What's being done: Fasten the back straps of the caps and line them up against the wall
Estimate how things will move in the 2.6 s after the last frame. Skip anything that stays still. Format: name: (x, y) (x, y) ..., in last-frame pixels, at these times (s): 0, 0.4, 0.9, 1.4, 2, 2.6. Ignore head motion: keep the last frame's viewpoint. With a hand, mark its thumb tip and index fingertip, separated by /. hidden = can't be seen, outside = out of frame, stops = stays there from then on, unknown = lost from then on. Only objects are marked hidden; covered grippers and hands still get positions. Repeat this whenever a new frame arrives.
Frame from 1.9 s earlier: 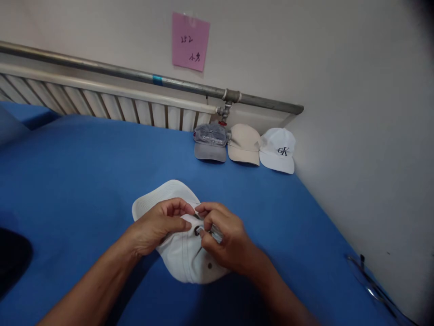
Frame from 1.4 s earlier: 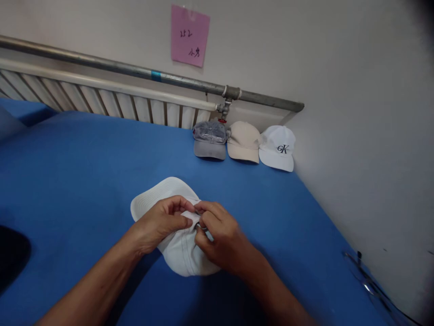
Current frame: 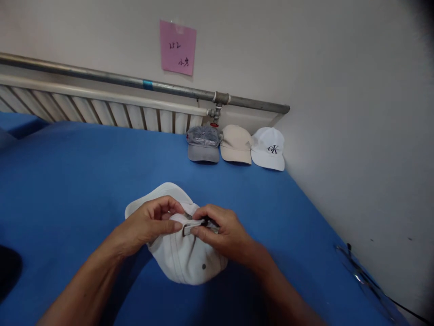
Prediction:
white cap with dark polo logo: (179, 239) (184, 240) (186, 244) (195, 259) (197, 259) (182, 266)
left hand: (184, 223)/(180, 213) (190, 224)/(189, 220) (183, 235)/(179, 235) (160, 235)/(165, 234) (167, 245)/(180, 242) (157, 248)/(167, 256)
right hand: (194, 229)/(192, 224) (199, 225)/(199, 224) (222, 221)/(217, 219) (260, 238)/(247, 237) (237, 210)/(231, 210) (209, 222)/(194, 220)

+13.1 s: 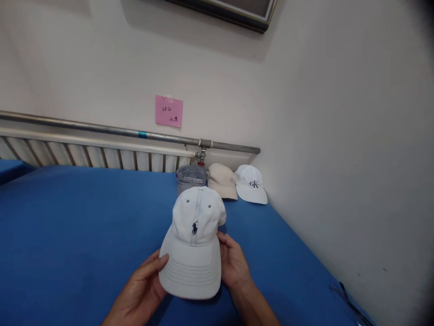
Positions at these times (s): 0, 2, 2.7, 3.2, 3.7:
white cap with dark polo logo: (194, 240) (161, 177) stops
left hand: (173, 254)/(178, 241) (163, 195)/(149, 183) (156, 196)/(161, 183) (156, 197)/(161, 184) (150, 206)/(142, 189)
right hand: (213, 232)/(213, 230) (187, 251)/(184, 247) (182, 255)/(180, 252) (181, 257)/(180, 253) (175, 258)/(170, 258)

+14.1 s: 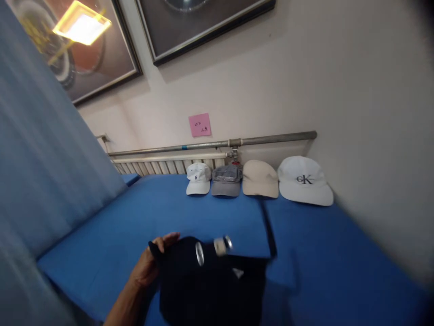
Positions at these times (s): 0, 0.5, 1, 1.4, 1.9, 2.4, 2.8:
black cap with silver buckle: hidden (212, 294) (200, 301) (197, 303) (158, 319) outside outside

